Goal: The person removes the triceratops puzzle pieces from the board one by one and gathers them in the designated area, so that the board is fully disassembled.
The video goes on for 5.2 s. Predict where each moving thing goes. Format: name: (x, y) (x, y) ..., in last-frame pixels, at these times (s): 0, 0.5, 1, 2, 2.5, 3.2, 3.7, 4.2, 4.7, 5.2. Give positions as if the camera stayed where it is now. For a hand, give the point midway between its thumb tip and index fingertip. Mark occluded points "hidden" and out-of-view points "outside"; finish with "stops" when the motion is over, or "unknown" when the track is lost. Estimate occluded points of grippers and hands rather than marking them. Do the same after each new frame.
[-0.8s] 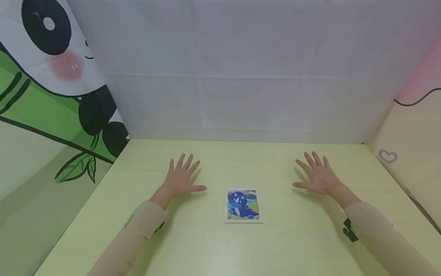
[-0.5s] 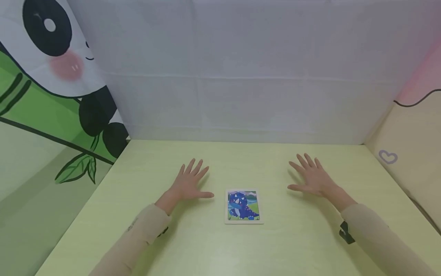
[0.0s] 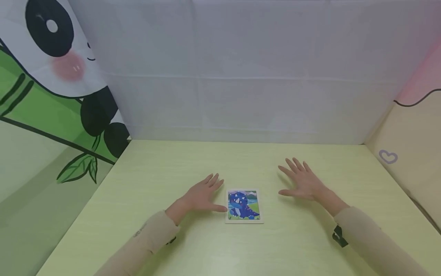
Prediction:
blue and white corner puzzle piece: (233, 196) (233, 196) (233, 196) (233, 196) (233, 195) (233, 195) (234, 195) (244, 188) (267, 185) (274, 186)
left hand: (218, 193) (227, 202) stops
right hand: (272, 178) (256, 184) (238, 190) (228, 196) (229, 196) (227, 194) (229, 195) (241, 187) (264, 184) (271, 186)

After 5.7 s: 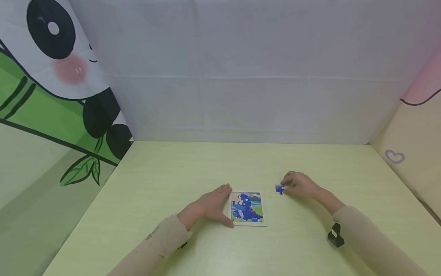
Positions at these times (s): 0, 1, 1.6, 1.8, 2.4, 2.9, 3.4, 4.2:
right hand: (275, 188) (259, 190) (242, 197) stops

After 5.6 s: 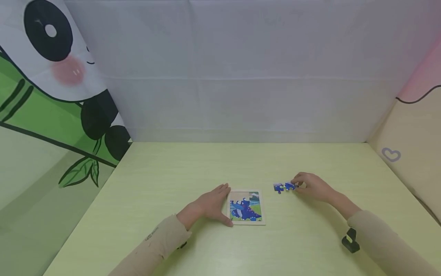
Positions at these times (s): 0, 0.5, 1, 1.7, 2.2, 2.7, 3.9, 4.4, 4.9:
right hand: (286, 186) (291, 187) (290, 187) (288, 184) (269, 184) (250, 193) stops

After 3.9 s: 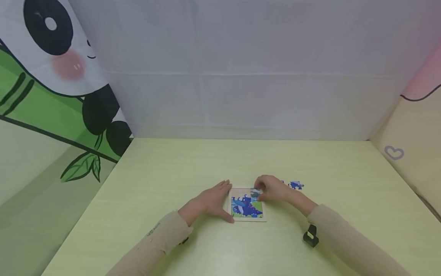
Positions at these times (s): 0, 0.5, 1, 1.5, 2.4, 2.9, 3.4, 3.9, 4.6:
mountain scenery corner puzzle piece: (256, 193) (256, 194) (256, 194) (268, 186) (308, 185) stops
right hand: (249, 193) (250, 192) (251, 192) (263, 186) (304, 184) (306, 185) (305, 185) (301, 182) (252, 190)

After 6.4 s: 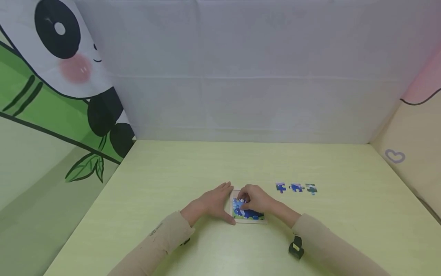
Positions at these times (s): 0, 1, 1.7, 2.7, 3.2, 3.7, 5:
light and dark blue edge puzzle piece: (238, 203) (238, 202) (241, 201) (282, 201) (283, 200) (284, 199) hidden
right hand: (233, 203) (234, 200) (236, 198) (276, 197) (278, 195) (278, 195) (244, 200)

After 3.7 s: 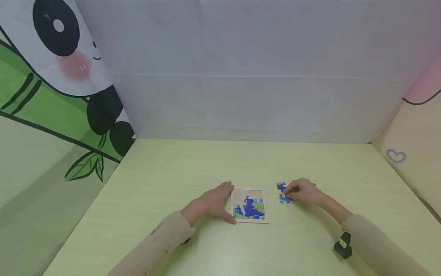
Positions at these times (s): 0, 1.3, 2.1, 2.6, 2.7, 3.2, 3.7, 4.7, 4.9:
dark blue dinosaur body puzzle piece: (249, 203) (249, 203) (249, 203) (249, 203) (249, 203) (250, 202) (250, 201) (271, 198) (283, 199)
right hand: (279, 194) (245, 199) (242, 201) (242, 201) (242, 201) (242, 202) (242, 200) (264, 197) (277, 198)

